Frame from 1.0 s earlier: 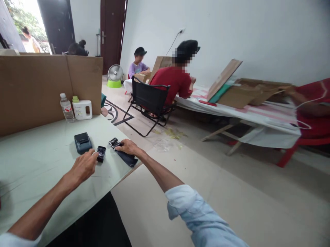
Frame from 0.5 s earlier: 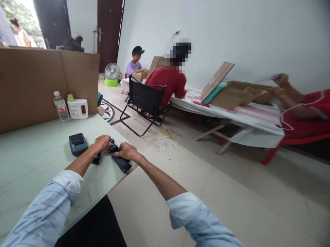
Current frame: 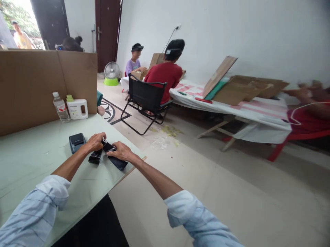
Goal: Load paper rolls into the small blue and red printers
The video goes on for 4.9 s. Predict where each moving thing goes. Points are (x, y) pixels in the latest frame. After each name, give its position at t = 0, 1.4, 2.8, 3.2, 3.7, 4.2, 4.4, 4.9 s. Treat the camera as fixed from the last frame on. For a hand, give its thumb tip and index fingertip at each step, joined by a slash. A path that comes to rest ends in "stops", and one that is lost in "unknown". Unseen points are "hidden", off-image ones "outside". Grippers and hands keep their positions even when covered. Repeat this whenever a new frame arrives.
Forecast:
red and black printer: outside outside outside outside outside (49, 179) (61, 171) (59, 174)
black paper roll with white core: (105, 142) (99, 152) stops
black paper roll with white core: (111, 150) (104, 153) (104, 157) stops
white paper roll with black tail: hidden hidden outside outside outside outside (27, 205) (30, 202)
left hand: (100, 145)/(106, 139) (92, 149)/(99, 141) outside/(117, 218) outside outside (10, 227)/outside (34, 210)/(19, 187) (26, 212)/(17, 185)
right hand: (107, 153)/(112, 147) (105, 157)/(103, 152) (135, 157)/(133, 154) (73, 174)/(70, 162) unknown

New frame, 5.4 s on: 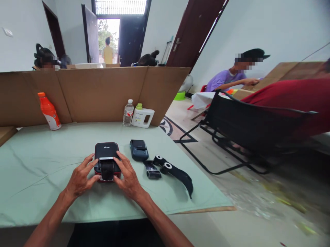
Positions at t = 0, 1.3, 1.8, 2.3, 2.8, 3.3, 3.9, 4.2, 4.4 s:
white paper roll with black tail: (107, 169) (107, 169) (108, 169) (108, 169) (108, 169) (108, 169) (108, 169) (108, 162) (109, 152)
left hand: (97, 174)/(100, 160) (97, 173)/(98, 164) (97, 173)/(99, 165) (97, 173)/(99, 165) (98, 173)/(99, 165) (94, 157)/(99, 156) (98, 147)/(101, 142) (95, 150)/(100, 144) (92, 150)/(97, 146)
right hand: (115, 174)/(112, 157) (115, 174)/(111, 157) (115, 174)/(112, 157) (115, 174)/(112, 157) (116, 173)/(112, 155) (120, 159)/(112, 145) (119, 174)/(109, 157) (111, 162)/(106, 161) (111, 150)/(112, 157)

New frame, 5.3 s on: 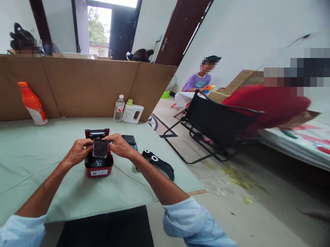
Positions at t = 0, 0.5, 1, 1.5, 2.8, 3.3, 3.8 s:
red and black printer: (98, 158) (99, 152) (100, 150) (98, 144) stops
black paper roll with white core: (146, 154) (146, 154) (146, 154) (146, 154) (146, 154) (146, 154) (147, 144)
white paper roll with black tail: (101, 149) (133, 133) (143, 148) (144, 152) (142, 158) (144, 154) (145, 157)
left hand: (96, 146)/(98, 149) (98, 156)/(96, 149) (103, 156)/(103, 149) (145, 158)/(143, 157) unknown
right hand: (101, 145)/(98, 145) (135, 126)/(137, 134) (149, 142)/(149, 149) (167, 137)/(160, 142) (177, 186)/(170, 183) (178, 185)/(173, 183) (188, 174)/(184, 170)

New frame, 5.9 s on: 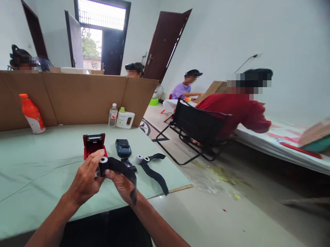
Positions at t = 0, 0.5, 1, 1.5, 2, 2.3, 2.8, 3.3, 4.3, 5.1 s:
black paper roll with white core: (104, 166) (105, 184) (108, 193) (109, 196) (105, 197) (107, 199) (111, 201) (113, 204) stops
left hand: (105, 170)/(107, 154) (102, 190)/(108, 172) (99, 197)/(115, 178) (97, 200)/(114, 178) (94, 201)/(110, 178) (97, 203)/(109, 180) (101, 206)/(105, 179) (100, 207)/(112, 183) (104, 209)/(117, 189) (111, 213)/(118, 190)

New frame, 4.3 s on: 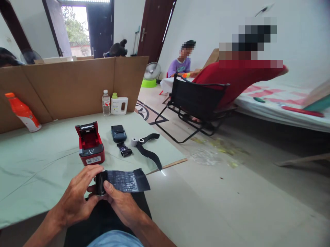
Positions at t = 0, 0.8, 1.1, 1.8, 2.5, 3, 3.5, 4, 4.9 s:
left hand: (97, 189)/(105, 171) (102, 192)/(105, 171) (101, 189)/(106, 171) (97, 186)/(106, 168) (93, 185)/(108, 169) (96, 182)/(108, 169) (100, 186)/(108, 171) (99, 186)/(107, 170) (96, 186)/(108, 173)
right hand: (104, 182)/(93, 180) (103, 183)/(94, 176) (104, 182)/(96, 175) (105, 181)/(95, 172) (104, 179)/(99, 169) (102, 178)/(98, 169) (105, 181)/(98, 171) (105, 179)/(98, 180) (103, 180)/(98, 172)

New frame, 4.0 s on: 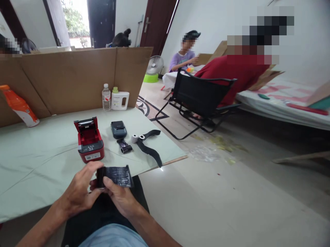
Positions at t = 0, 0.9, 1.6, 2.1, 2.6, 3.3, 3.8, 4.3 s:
black paper roll with white core: (101, 178) (100, 179) (103, 181) (106, 163) (113, 146) (90, 138) (94, 147) (90, 144)
left hand: (98, 183)/(105, 167) (95, 183)/(107, 170) (95, 185)/(106, 174) (93, 166)/(92, 150) (88, 154)/(84, 139) (88, 153)/(84, 140) (82, 147)/(87, 140) (82, 144)/(91, 141)
right hand: (103, 177)/(96, 177) (101, 177)/(97, 168) (102, 179)/(99, 173) (109, 163)/(111, 169) (115, 146)/(118, 151) (93, 138)/(91, 140) (98, 142)/(89, 146) (96, 142)/(91, 144)

